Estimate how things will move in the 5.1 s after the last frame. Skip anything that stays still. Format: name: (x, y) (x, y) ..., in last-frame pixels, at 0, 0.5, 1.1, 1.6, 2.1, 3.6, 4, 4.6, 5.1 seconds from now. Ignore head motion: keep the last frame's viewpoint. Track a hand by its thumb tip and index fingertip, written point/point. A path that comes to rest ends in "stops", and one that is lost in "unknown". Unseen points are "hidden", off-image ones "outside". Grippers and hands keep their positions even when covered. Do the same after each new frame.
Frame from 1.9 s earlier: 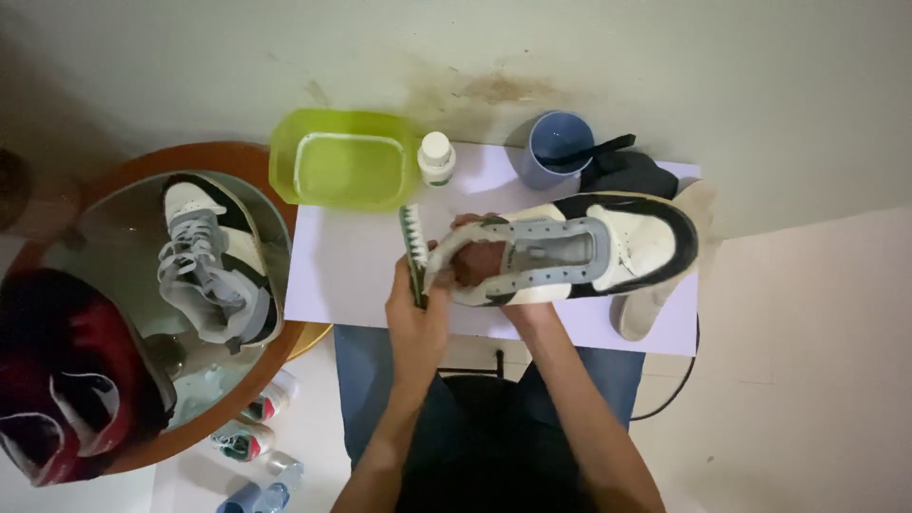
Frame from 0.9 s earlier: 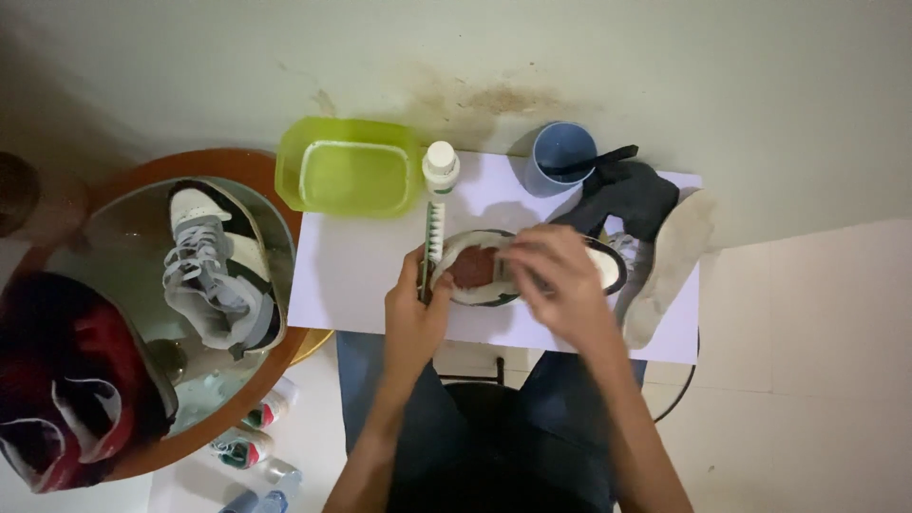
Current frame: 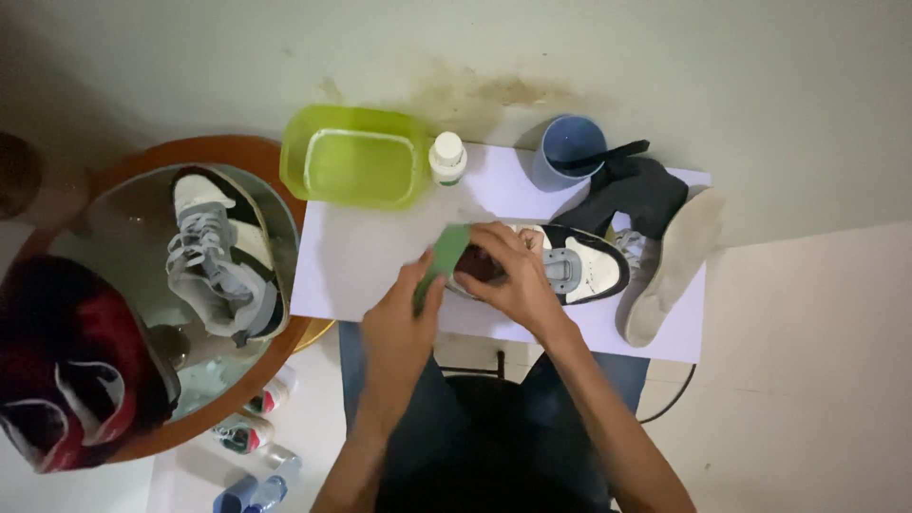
green scrub brush: (439, 268) (450, 272) (450, 256) (450, 264) (357, 222) (353, 169) (372, 189) (448, 276) (444, 251)
left hand: (437, 277)/(431, 254) (449, 288)/(441, 264) (448, 266)/(443, 257) (448, 280)/(441, 274) (367, 236)/(354, 202) (348, 194)/(344, 161) (364, 211)/(354, 182) (448, 310)/(440, 276) (450, 286)/(452, 263)

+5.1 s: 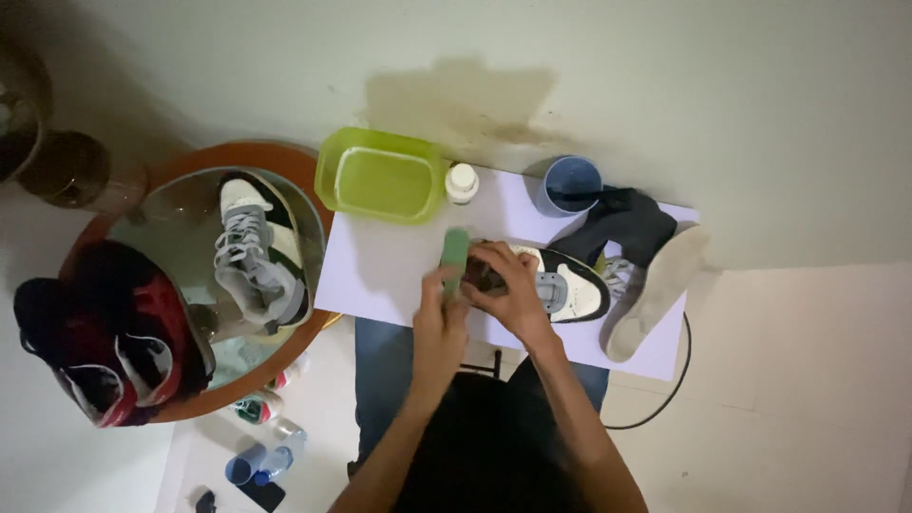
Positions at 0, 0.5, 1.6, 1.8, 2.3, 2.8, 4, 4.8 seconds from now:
green scrub brush: (452, 268) (451, 259) (454, 297) (462, 275) (459, 294) (456, 306) (416, 284) (422, 288)
left hand: (455, 298)/(458, 279) (456, 285)/(457, 274) (461, 310)/(467, 307) (467, 295)/(476, 290) (466, 315)/(472, 313) (461, 318)/(468, 317) (407, 314)/(422, 296) (409, 304)/(417, 297)

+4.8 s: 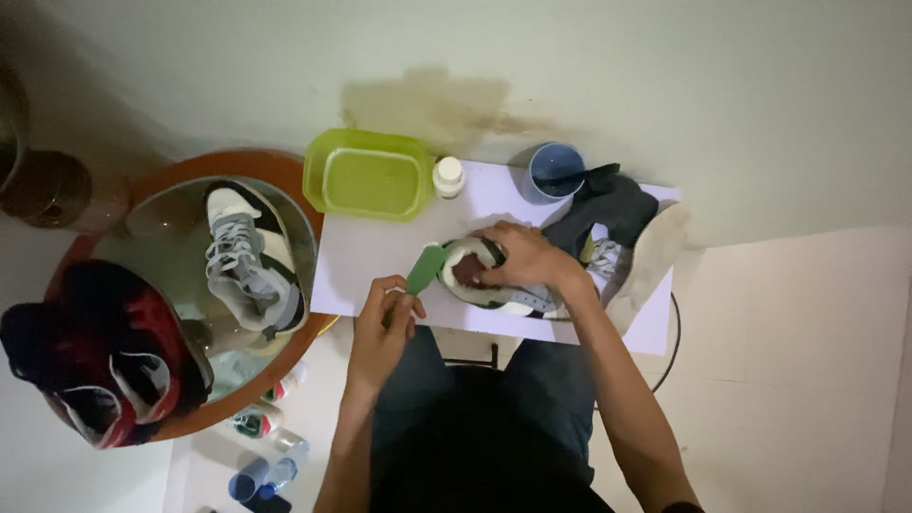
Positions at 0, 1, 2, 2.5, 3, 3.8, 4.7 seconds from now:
green scrub brush: (416, 279) (453, 281) (465, 260) (473, 266) (477, 298) (484, 286) (483, 295)
left hand: (405, 296)/(412, 288) (452, 287)/(446, 275) (466, 261)/(461, 256) (474, 278)/(470, 278) (473, 304)/(466, 311) (483, 292)/(477, 300) (476, 305)/(471, 315)
right hand: (468, 277)/(467, 231) (487, 286)/(503, 192) (484, 287)/(493, 247) (485, 289)/(494, 243) (489, 290)/(495, 242) stops

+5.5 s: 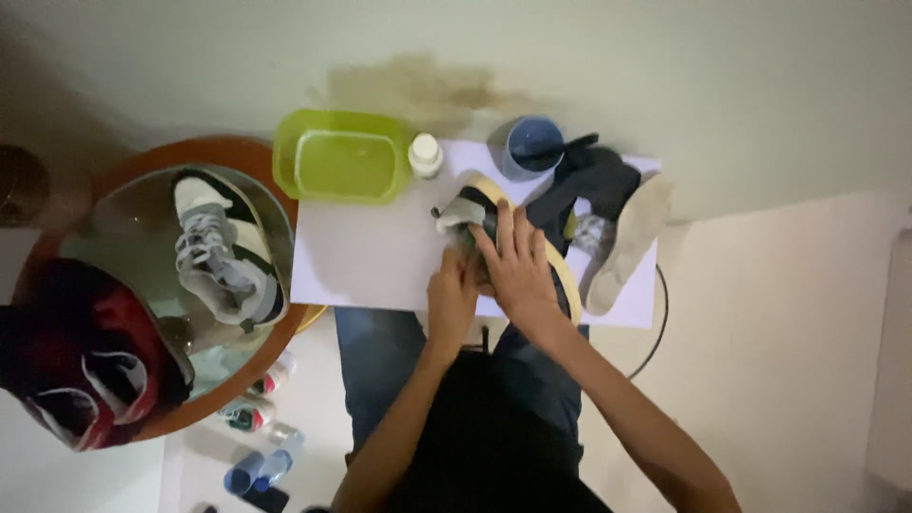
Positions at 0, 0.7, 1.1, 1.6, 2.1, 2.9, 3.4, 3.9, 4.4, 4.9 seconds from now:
green scrub brush: (466, 252) (465, 269) (464, 275) (465, 249) (437, 285) (359, 161) (361, 157) (344, 151) (340, 177) (421, 268)
left hand: (470, 263)/(467, 271) (467, 271)/(459, 283) (462, 279)/(455, 288) (467, 260)/(465, 265) (430, 298)/(425, 300) (345, 160)/(349, 154) (343, 153)/(340, 152) (323, 160)/(322, 145) (327, 204)/(325, 194) (418, 289)/(413, 275)

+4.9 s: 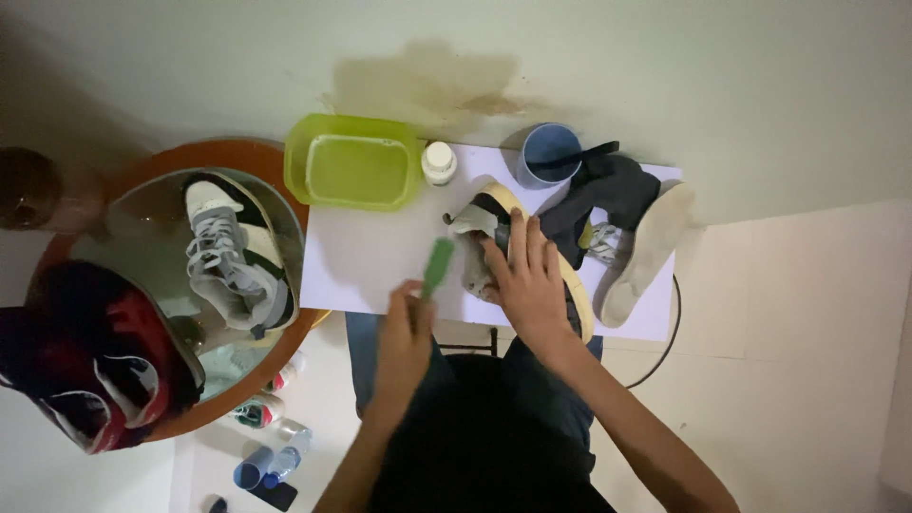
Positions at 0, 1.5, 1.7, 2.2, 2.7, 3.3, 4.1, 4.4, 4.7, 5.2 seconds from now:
green scrub brush: (430, 279) (460, 280) (461, 274) (460, 280) (464, 275) (469, 270) (469, 310) (477, 305) (481, 287) (482, 285)
left hand: (427, 301)/(422, 287) (459, 289)/(457, 293) (455, 306)/(455, 287) (456, 295)/(456, 292) (462, 290)/(457, 296) (471, 287)/(466, 293) (468, 323)/(460, 316) (473, 315)/(466, 311) (481, 296)/(474, 300) (481, 300)/(474, 305)
right hand: (491, 287)/(490, 242) (464, 281)/(472, 281) (464, 320)/(453, 302) (468, 349)/(489, 352) (503, 290)/(490, 226) (487, 297)/(483, 216) (495, 297)/(483, 218) (497, 262)/(474, 214) (494, 297)/(479, 217) (497, 296)/(483, 216)

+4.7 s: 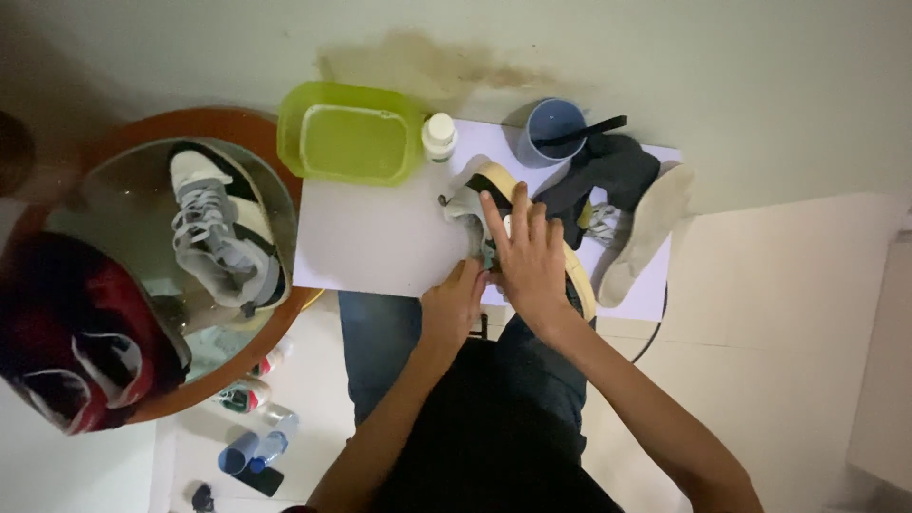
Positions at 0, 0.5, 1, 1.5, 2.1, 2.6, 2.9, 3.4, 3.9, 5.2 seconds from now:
green scrub brush: (480, 265) (481, 263) (474, 273) (467, 286) (462, 291) (472, 272) (471, 275) (473, 273) (470, 257) (466, 250)
left hand: (480, 274)/(473, 278) (480, 278)/(472, 283) (470, 288)/(463, 291) (466, 296)/(455, 298) (463, 299)/(453, 305) (472, 281)/(469, 274) (468, 288)/(462, 281) (478, 278)/(470, 273) (474, 261)/(467, 248) (471, 254)/(463, 250)

